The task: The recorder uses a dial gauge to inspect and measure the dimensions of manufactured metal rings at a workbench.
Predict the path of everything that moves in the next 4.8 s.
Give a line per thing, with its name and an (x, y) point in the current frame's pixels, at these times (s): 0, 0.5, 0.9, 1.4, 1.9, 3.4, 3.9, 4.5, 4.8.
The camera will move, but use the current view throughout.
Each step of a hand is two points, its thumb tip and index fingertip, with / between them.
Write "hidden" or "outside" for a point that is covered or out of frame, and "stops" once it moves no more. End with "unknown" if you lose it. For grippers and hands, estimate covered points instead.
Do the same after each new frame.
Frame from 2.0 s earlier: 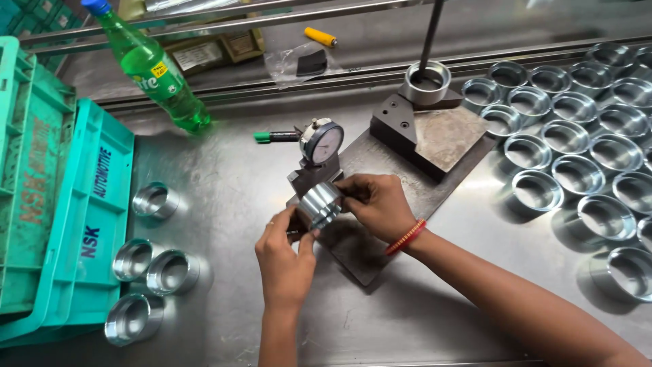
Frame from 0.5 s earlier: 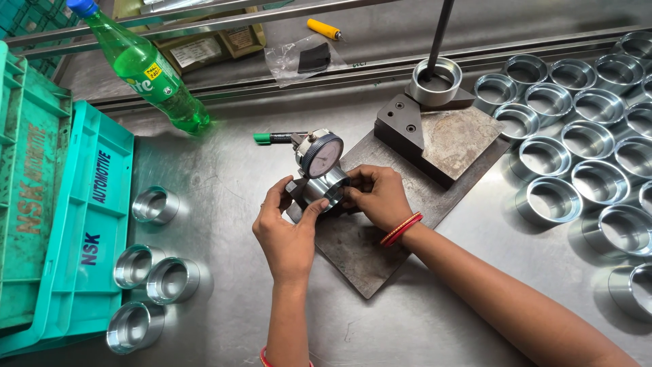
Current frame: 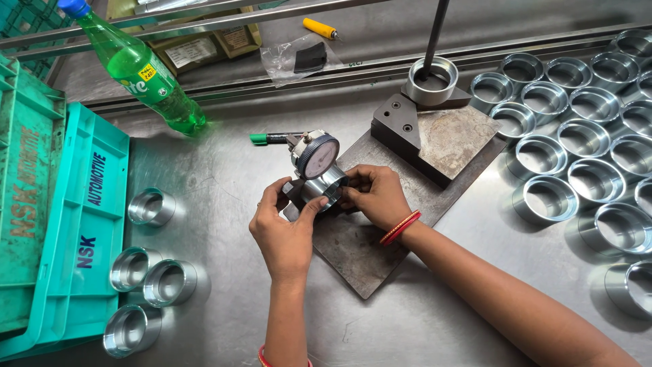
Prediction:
shiny metal ring: (323, 189) (331, 191) (328, 333) (216, 239) (192, 216) stops
shiny metal ring: (635, 287) (635, 287) (635, 287) (635, 287) (599, 299) (307, 196) (316, 189) (322, 186) (322, 184)
left hand: (327, 200)/(293, 183) (330, 205)/(281, 185) (345, 340)/(315, 289) (236, 252)/(214, 219) (278, 237)/(262, 212) (307, 217)/(290, 196) (318, 203)/(276, 170) (322, 200)/(278, 168) (324, 200)/(276, 166)
right hand: (345, 190)/(341, 183) (352, 185)/(350, 176) (329, 300)/(332, 290) (450, 257)/(448, 232) (572, 317)/(591, 304) (333, 191)/(330, 184) (342, 181)/(338, 169) (344, 180)/(341, 171) (346, 180)/(342, 173)

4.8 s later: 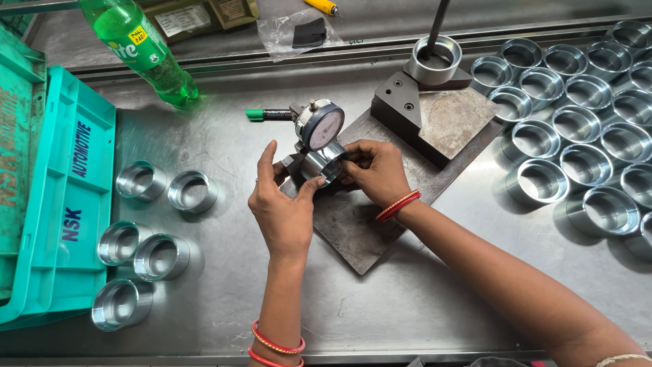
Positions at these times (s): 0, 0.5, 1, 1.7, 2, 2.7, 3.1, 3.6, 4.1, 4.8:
shiny metal ring: (323, 163) (331, 163) (291, 278) (198, 200) (207, 202) (201, 212) stops
shiny metal ring: (540, 182) (540, 182) (540, 182) (546, 189) (519, 227) (318, 199) (308, 184) (317, 176) (325, 171) (327, 169)
left hand: (323, 181)/(275, 144) (328, 180)/(272, 148) (278, 257)/(245, 237) (231, 196)/(195, 176) (233, 190)/(203, 173) (321, 219)/(306, 199) (303, 209)/(289, 179) (319, 194)/(288, 163) (328, 186)/(293, 161) (328, 182)/(300, 166)
right hand: (344, 162)/(340, 155) (348, 160)/(344, 152) (295, 268)/(296, 263) (523, 208)/(536, 192) (507, 246)/(509, 225) (341, 198)/(329, 174) (330, 177)/(324, 165) (338, 173)/(337, 166) (343, 169)/(340, 160) (344, 166)/(342, 157)

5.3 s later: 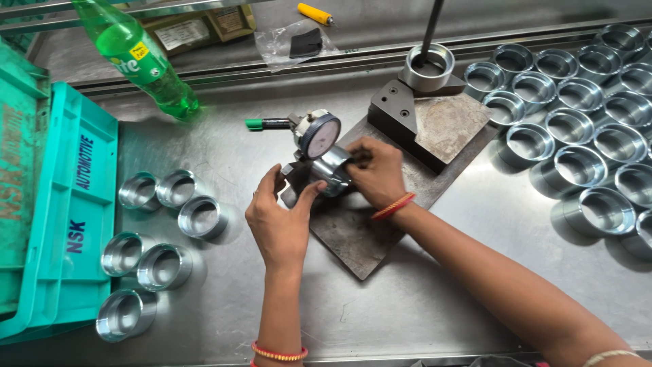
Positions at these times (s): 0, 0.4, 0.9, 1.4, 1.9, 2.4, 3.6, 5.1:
shiny metal ring: (201, 217) (201, 217) (201, 217) (188, 212) (191, 203) (191, 203) (191, 203) (167, 205)
shiny metal ring: (332, 170) (307, 298) (235, 243) (219, 226) (215, 234) (215, 234) (215, 234) (202, 225)
shiny metal ring: (603, 213) (603, 213) (603, 213) (591, 210) (444, 238) (318, 194) (319, 175) (334, 242)
left hand: (321, 184)/(278, 170) (296, 262)/(267, 244) (275, 227)/(241, 199) (245, 234)/(230, 200) (356, 259)/(350, 228) (317, 219)/(301, 197) (320, 189)/(289, 171) (243, 196)/(203, 184)
right hand: (351, 165)/(346, 154) (319, 274)/(312, 265) (387, 234)/(381, 225) (576, 239)/(600, 216) (461, 259)/(453, 244) (344, 192)/(331, 171) (339, 171)/(334, 163) (343, 221)/(338, 214)

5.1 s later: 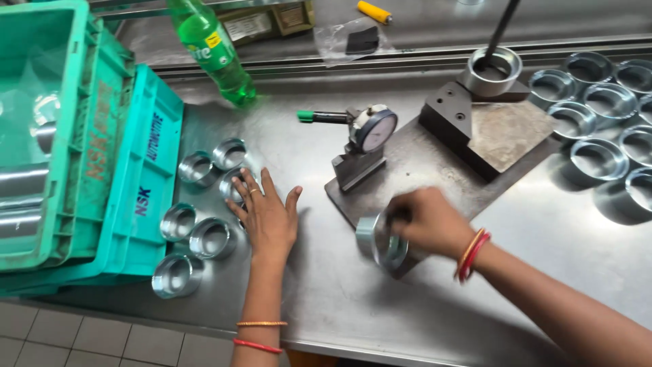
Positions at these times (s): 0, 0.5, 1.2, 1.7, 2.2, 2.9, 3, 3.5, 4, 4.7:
shiny metal ring: (233, 185) (218, 169) (222, 161) (225, 155) stops
shiny metal ring: (260, 207) (232, 192) (243, 187) (230, 187) stops
shiny metal ring: (382, 240) (287, 247) (275, 224) (275, 224) (275, 224) (275, 224) (275, 224) (275, 224) (275, 224) (261, 228)
shiny metal ring: hidden hidden outside (510, 260) (376, 194) (374, 177) (375, 177) (380, 173) (382, 172) (339, 301)
left hand: (297, 185)/(262, 170) (267, 176)/(240, 154) (266, 179)/(250, 172) (429, 264)/(425, 227) (372, 214)/(357, 189) (373, 197)/(341, 160) (375, 195)/(343, 158) (382, 189)/(350, 163) (385, 186)/(353, 166) (320, 255)/(283, 229)
right hand: (393, 221)/(387, 214) (298, 234)/(302, 226) outside (512, 285)/(505, 263) (399, 192)/(390, 170) (389, 177)/(386, 169) (389, 177)/(387, 168) (392, 174)/(390, 164) (392, 172)/(390, 160) (350, 283)/(352, 274)

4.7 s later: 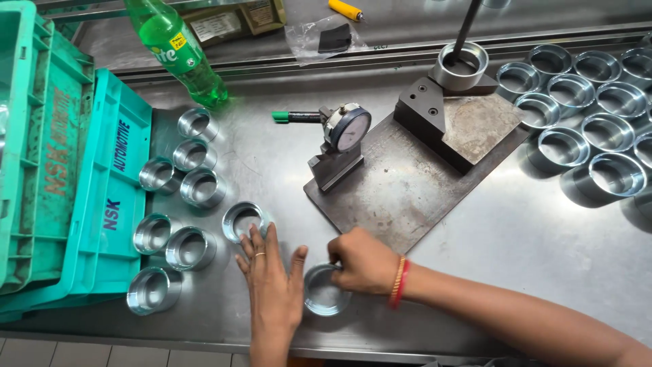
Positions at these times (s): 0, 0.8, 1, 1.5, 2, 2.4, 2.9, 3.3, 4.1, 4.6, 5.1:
shiny metal ring: (244, 222) (243, 134) stops
shiny metal ring: (325, 290) (267, 202) (253, 194) (256, 185) (248, 189) stops
shiny metal ring: (613, 176) (613, 176) (613, 176) (569, 227) (386, 218) (343, 181) (349, 171) (355, 166) (357, 162) (368, 184) (294, 272)
left hand: (305, 245)/(266, 222) (279, 160)/(251, 134) (265, 154)/(243, 133) (289, 168)/(286, 166) (381, 241)/(382, 214) (343, 200)/(327, 180) (354, 192)/(323, 161) (362, 184)/(331, 157) (364, 177)/(330, 166) (348, 195)/(304, 178) (232, 228)/(194, 222)
right hand: (336, 271)/(337, 262) (420, 257)/(418, 244) (537, 216)/(541, 202) (551, 247)/(557, 229) (405, 241)/(389, 214) (365, 177)/(360, 160) (368, 170)/(365, 158) (371, 168)/(367, 156) (375, 163)/(371, 153) (385, 176)/(382, 165) (310, 254)/(311, 249)

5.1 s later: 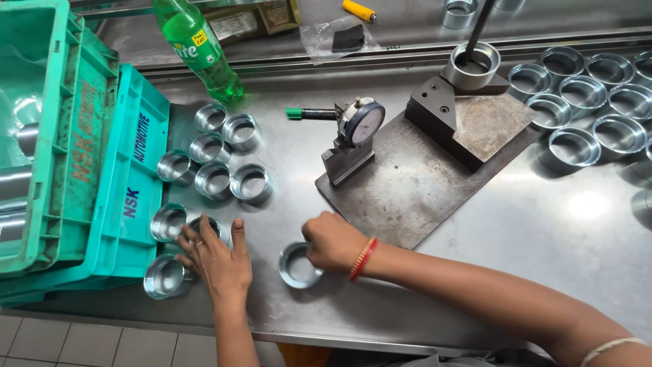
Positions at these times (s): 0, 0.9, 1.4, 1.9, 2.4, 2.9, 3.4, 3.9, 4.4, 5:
shiny metal ring: (301, 265) (269, 228) (269, 228) (269, 228) (269, 228) (269, 228) (269, 228) (269, 228) (269, 228) (263, 215)
shiny metal ring: (573, 150) (587, 165) (433, 225) (349, 183) (351, 174) (359, 168) (362, 166) (363, 164) (367, 163) (319, 288)
shiny metal ring: (204, 231) (225, 203) (219, 206) stops
shiny metal ring: (170, 223) (181, 205) stops
left hand: (240, 221)/(203, 216) (268, 205)/(230, 185) (412, 251)/(408, 208) (352, 204)/(335, 176) (358, 195)/(330, 162) (368, 183)/(339, 158) (370, 179)/(342, 162) (371, 176)/(340, 163) (363, 174)/(329, 165) (292, 190)/(259, 174)
right hand: (316, 248)/(317, 243) (568, 197)/(578, 173) (455, 245)/(441, 212) (375, 180)/(369, 163) (373, 171)/(370, 163) (377, 168)/(374, 163) (378, 167)/(374, 164) (383, 162)/(378, 153) (385, 158)/(381, 145) (333, 270)/(333, 265)

